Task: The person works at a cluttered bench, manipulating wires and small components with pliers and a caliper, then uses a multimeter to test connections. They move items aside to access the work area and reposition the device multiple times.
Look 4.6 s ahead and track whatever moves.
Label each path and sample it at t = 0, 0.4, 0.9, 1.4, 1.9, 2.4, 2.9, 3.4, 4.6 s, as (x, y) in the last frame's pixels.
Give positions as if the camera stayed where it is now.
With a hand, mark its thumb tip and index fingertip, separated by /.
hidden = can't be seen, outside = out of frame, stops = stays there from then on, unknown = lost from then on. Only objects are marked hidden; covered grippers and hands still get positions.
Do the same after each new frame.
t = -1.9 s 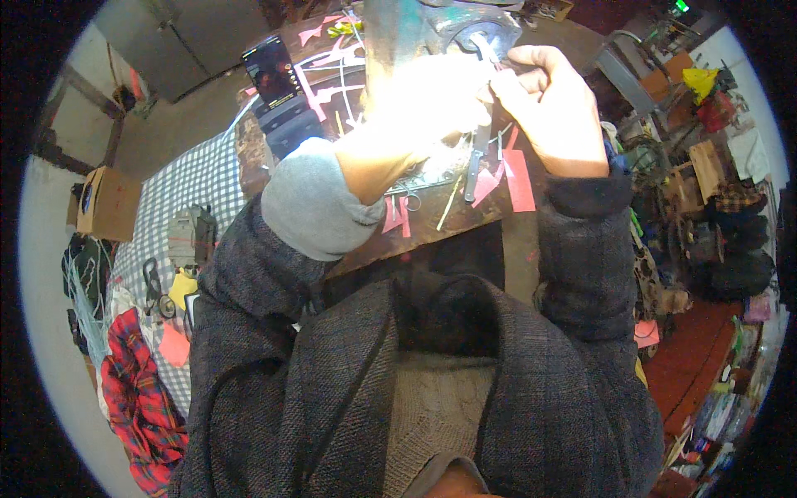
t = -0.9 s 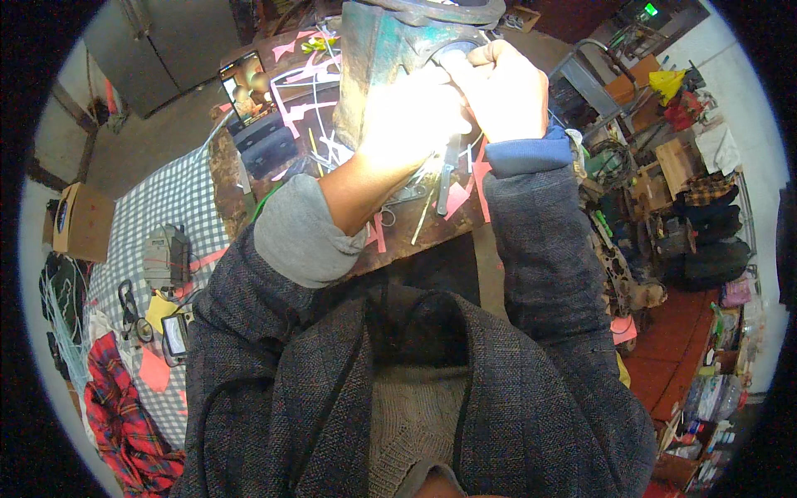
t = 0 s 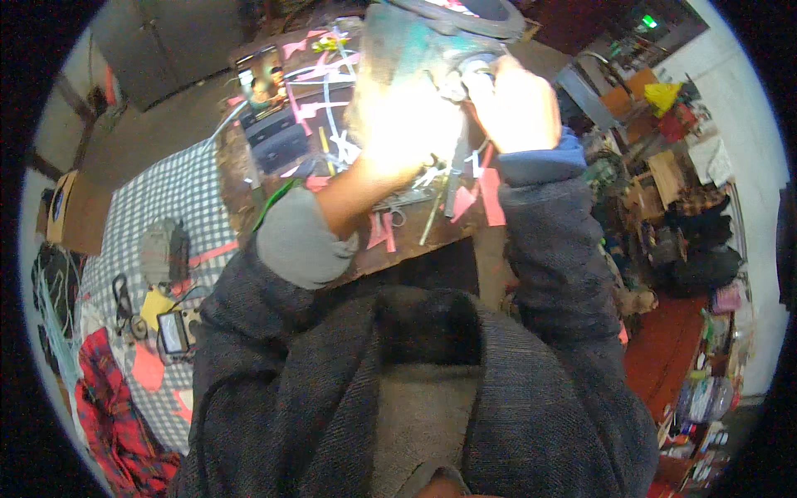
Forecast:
bundle of motor lead wires: (483, 85) (496, 83) (497, 86) (498, 95) (499, 104) (502, 105) hidden hidden (498, 94)
left hand: (448, 120)/(453, 116) (433, 154)/(438, 154) (381, 166)/(383, 164) (386, 184)/(388, 178) stops
right hand: (470, 78)/(493, 73) (475, 73)/(497, 71) (475, 81)/(504, 84) (479, 80)/(500, 86) (488, 66)/(480, 95) (496, 60)/(486, 96) (491, 67)/(482, 94) (498, 66)/(490, 89) (495, 62)/(486, 88)

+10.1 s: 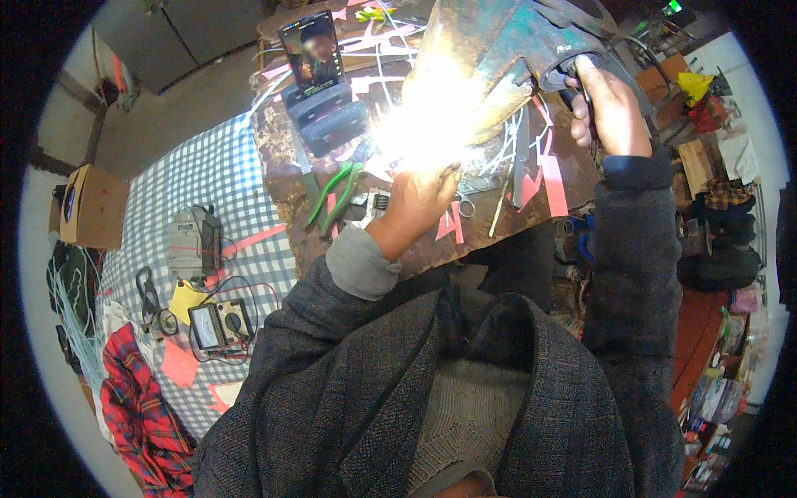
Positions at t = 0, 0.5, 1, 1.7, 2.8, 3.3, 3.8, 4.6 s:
left hand: (455, 177)/(456, 166) (457, 177)/(457, 168) (457, 180)/(456, 170) (374, 189)/(369, 158) (394, 221)/(387, 180) (386, 229)/(383, 195) (381, 220)/(387, 186) (373, 222)/(381, 188)
right hand: (585, 62)/(570, 88) (587, 58)/(561, 81) (620, 160)/(594, 175) (540, 247)/(550, 249) (499, 240)/(502, 234) stops

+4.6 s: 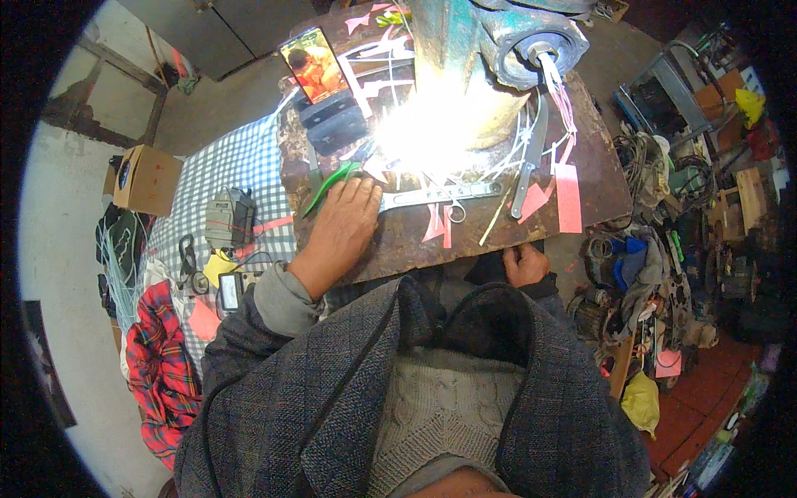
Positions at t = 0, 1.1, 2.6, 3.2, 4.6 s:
silver adjustable wrench: (428, 195) (428, 195) (630, 87) (615, 34) (613, 30)
metal cable gland nut: (540, 52) (540, 52) (564, 51) (558, 45) (568, 47)
left hand: (369, 218)/(378, 187) (373, 231)/(386, 187) (543, 65)/outside (545, 57)/outside (541, 63)/outside
right hand: (507, 248)/(512, 242) (495, 276)/(499, 265) (635, 97)/(633, 81) (628, 29)/(638, 21) (628, 21)/(649, 13)

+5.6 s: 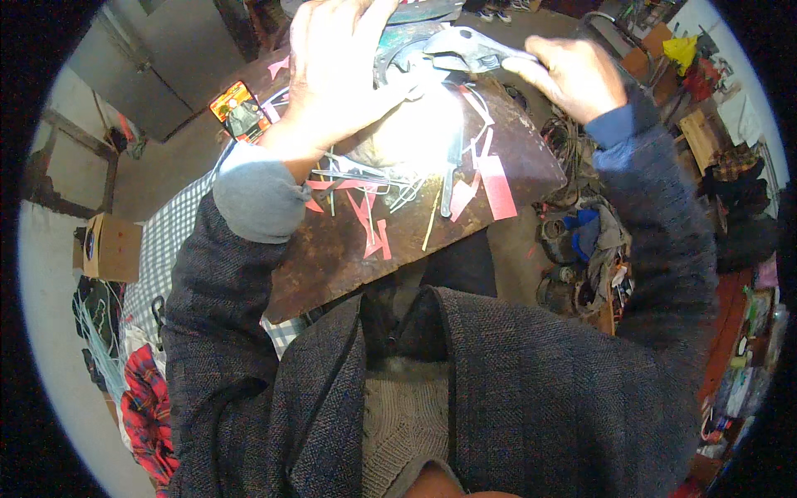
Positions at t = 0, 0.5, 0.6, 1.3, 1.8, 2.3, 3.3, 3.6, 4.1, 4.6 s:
silver adjustable wrench: (513, 59) (485, 27) (494, 45) (504, 51) (496, 60) (487, 89) (500, 60) (497, 143) (546, 144) (524, 149)
metal cable gland nut: (425, 57) (411, 55) (408, 61) (430, 58) (423, 59) stops
left hand: (415, 69)/outside (420, 66)/outside (414, 69)/outside (427, 76)/outside (419, 71)/outside (419, 75)/outside (420, 73)/outside (408, 72)/outside (398, 76)/(396, 17) (393, 98)/(394, 71)
right hand: (510, 65)/(531, 58) (506, 18)/(528, 10) (493, 51)/(520, 41) (500, 59)/(524, 45) (496, 65)/(515, 53) (481, 90)/(489, 95) (497, 69)/(529, 67) (501, 137)/(510, 135) (548, 152)/(551, 145) (527, 156)/(530, 140)

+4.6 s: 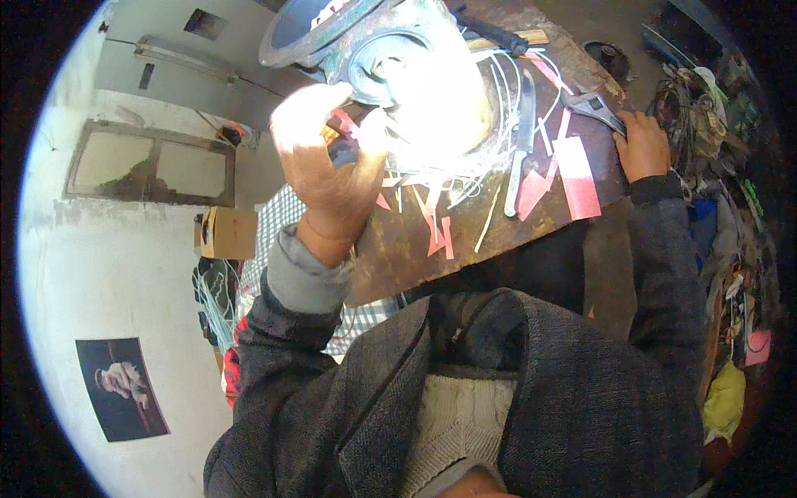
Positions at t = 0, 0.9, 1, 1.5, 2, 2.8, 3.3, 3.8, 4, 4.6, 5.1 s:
bundle of motor lead wires: hidden (442, 96) (443, 96) (451, 85) (455, 86) (473, 54) hidden hidden hidden hidden (510, 42)
left hand: (378, 111)/(355, 89) (400, 123)/(409, 101) (400, 123)/(409, 102) (389, 117)/(408, 100) (418, 140)/(432, 119) (436, 114)/(448, 103) (403, 164)/(401, 129) (243, 294)/(253, 295) (275, 297)/(280, 302) (311, 245)/(281, 239) (302, 250)/(274, 245)
right hand: (621, 133)/(623, 112) (434, 143)/(436, 116) (436, 142)/(438, 115) (441, 134)/(450, 121) (437, 151)/(442, 123) (461, 59)/(486, 58) (492, 220)/(506, 209) (496, 247)/(503, 238) (481, 250)/(488, 239) (536, 267)/(546, 254) (523, 266)/(538, 254)

